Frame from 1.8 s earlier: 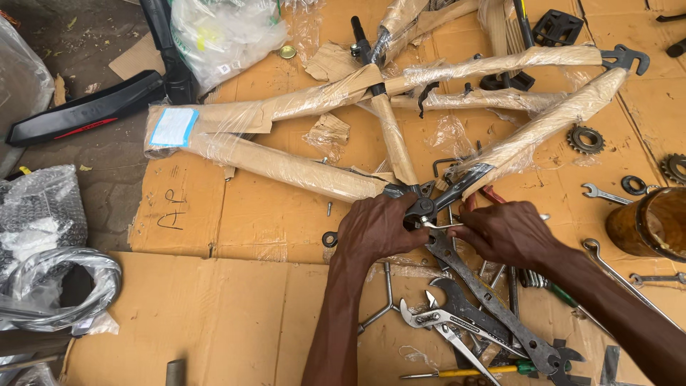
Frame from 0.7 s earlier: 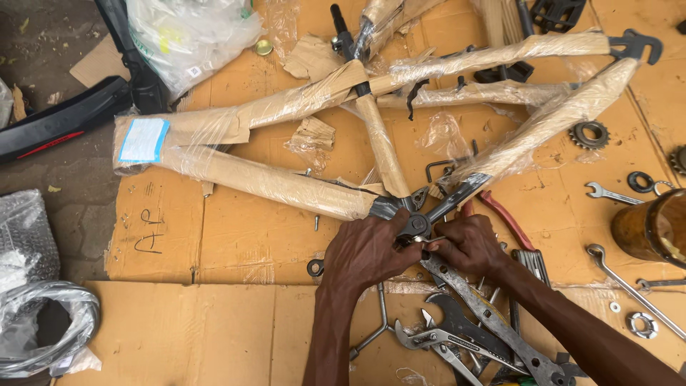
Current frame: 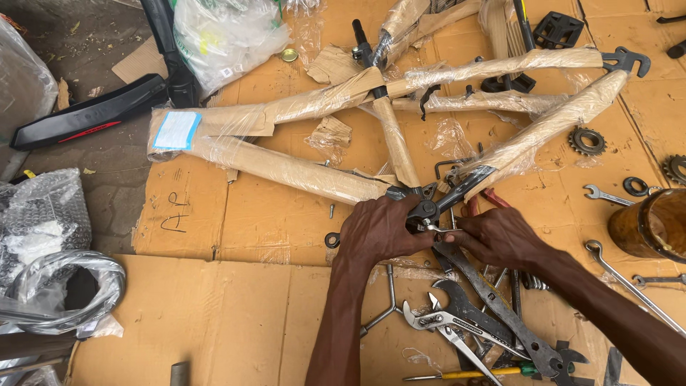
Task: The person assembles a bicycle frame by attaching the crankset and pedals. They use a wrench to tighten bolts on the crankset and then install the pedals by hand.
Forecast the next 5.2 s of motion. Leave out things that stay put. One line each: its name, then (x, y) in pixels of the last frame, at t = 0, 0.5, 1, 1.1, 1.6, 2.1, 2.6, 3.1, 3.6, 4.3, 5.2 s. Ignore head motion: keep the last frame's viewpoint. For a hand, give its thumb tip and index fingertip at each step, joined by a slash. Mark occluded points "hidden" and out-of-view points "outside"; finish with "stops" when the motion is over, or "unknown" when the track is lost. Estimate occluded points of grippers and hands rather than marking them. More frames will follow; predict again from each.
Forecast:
cardboard-wrapped bicycle frame: (392, 133) (393, 131) (392, 128) (392, 127) (386, 135) (387, 134) (324, 161) (328, 161) (323, 163) (326, 161) (335, 158)
silver offset ring wrench: (480, 236) (492, 201) (498, 204) (491, 209) (478, 229) (514, 191) hidden hidden hidden hidden hidden
piece of cardboard and plastic wrapping: (590, 102) (590, 102) (590, 102) (590, 102) (590, 102) (597, 84) (541, 166) (547, 168) (540, 169) (542, 174) (566, 174)
left hand: (441, 244)/(410, 215) (425, 230)/(411, 212) (426, 228)/(410, 207) (427, 227)/(410, 204) (441, 225)/(407, 211) (423, 223)/(405, 212) (303, 256)/(308, 220) (493, 202)/(477, 170) (510, 183)/(475, 188) (500, 182)/(477, 176) (498, 177)/(480, 181)
right hand: (450, 241)/(465, 243) (455, 219)/(482, 213) (448, 225)/(479, 215) (447, 221)/(475, 219) (460, 260)/(483, 245) (556, 98)/(550, 116) (473, 190)/(473, 199) (541, 183)/(537, 152) (530, 150)/(503, 144) (538, 171)/(525, 162) (550, 182)/(561, 193)

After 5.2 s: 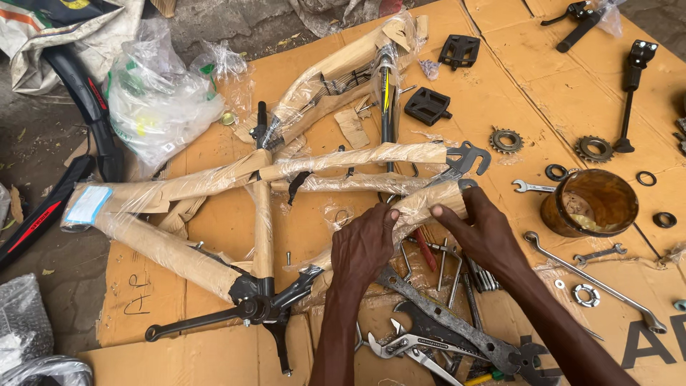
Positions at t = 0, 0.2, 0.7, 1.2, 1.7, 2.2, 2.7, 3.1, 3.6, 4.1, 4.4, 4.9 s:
cardboard-wrapped bicycle frame: (263, 219) (261, 221) (263, 224) (260, 227) (253, 228) (249, 232) (247, 234) (261, 222) stops
piece of cardboard and plastic wrapping: (431, 203) (410, 217) (400, 236) (400, 245) (386, 231) (368, 247) (383, 247) (396, 247) (312, 210) hidden hidden hidden
black bicycle kickstand: (629, 93) (629, 93) (629, 93) (629, 93) (629, 93) (629, 93) (629, 93) (629, 93) (629, 93) (629, 93) (644, 40) (581, 25)
left hand: (392, 211)/(385, 214) (376, 218)/(370, 229) (374, 208)/(373, 212) (377, 244)/(376, 214) (365, 243)/(350, 218) (356, 253)/(352, 241) (360, 254)/(352, 232) (374, 233)/(381, 210) (296, 195)/(309, 202) (166, 140)/(117, 137) (244, 166)/(223, 154) (337, 186)/(335, 177)
right hand: (442, 203)/(460, 207) (427, 221)/(434, 231) (386, 341)/(395, 330) (396, 245)/(403, 249) (386, 249)/(395, 232) (383, 239)/(376, 253) (393, 326)/(383, 344) (427, 230)/(418, 226) (450, 320)/(430, 305) (637, 103)/(638, 110) (633, 108)/(656, 103) (607, 131)/(587, 135)

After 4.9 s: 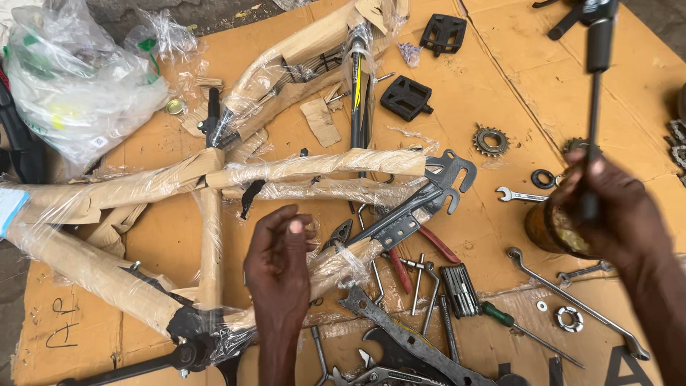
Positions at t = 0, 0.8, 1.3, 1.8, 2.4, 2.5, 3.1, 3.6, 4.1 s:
black bicycle kickstand: (596, 77) outside outside outside outside outside outside outside outside
left hand: (298, 226)/(298, 211) (414, 335)/(383, 259) (420, 325)/(421, 297) (428, 335)/(419, 309) (415, 334)/(413, 307) (416, 335)/(413, 305) (419, 343)/(417, 304) (398, 318)/(410, 294) (400, 319)/(403, 289)
right hand: (596, 171)/(574, 172) (458, 305)/(431, 311) (439, 305)/(426, 305) (440, 307)/(430, 310) (427, 320)/(417, 318) (433, 312)/(416, 312) (429, 310)/(413, 319) (435, 310)/(430, 317) (416, 320)/(410, 321)

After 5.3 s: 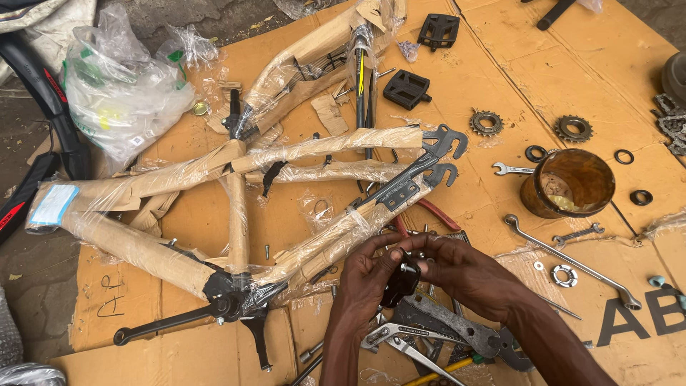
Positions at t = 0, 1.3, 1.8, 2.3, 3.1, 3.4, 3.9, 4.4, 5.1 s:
black bicycle kickstand: (354, 327) (337, 323) (402, 279) (398, 275) (461, 281) (445, 263) (448, 258) (459, 257) (448, 252)
left hand: (402, 252)/(403, 239) (406, 246)/(403, 256) (401, 231)/(402, 241) (395, 240)/(393, 242) (411, 216)/(416, 227) (404, 211)/(409, 221) (398, 200)/(401, 213) (388, 195)/(396, 213) (370, 192)/(378, 193)
right hand: (420, 262)/(404, 255) (486, 234)/(482, 228) (417, 252)/(416, 231) (411, 243)/(409, 222) (435, 202)/(436, 200) (427, 197)/(427, 193) (430, 187)/(430, 185) (432, 182)/(434, 183) (400, 178)/(398, 182)

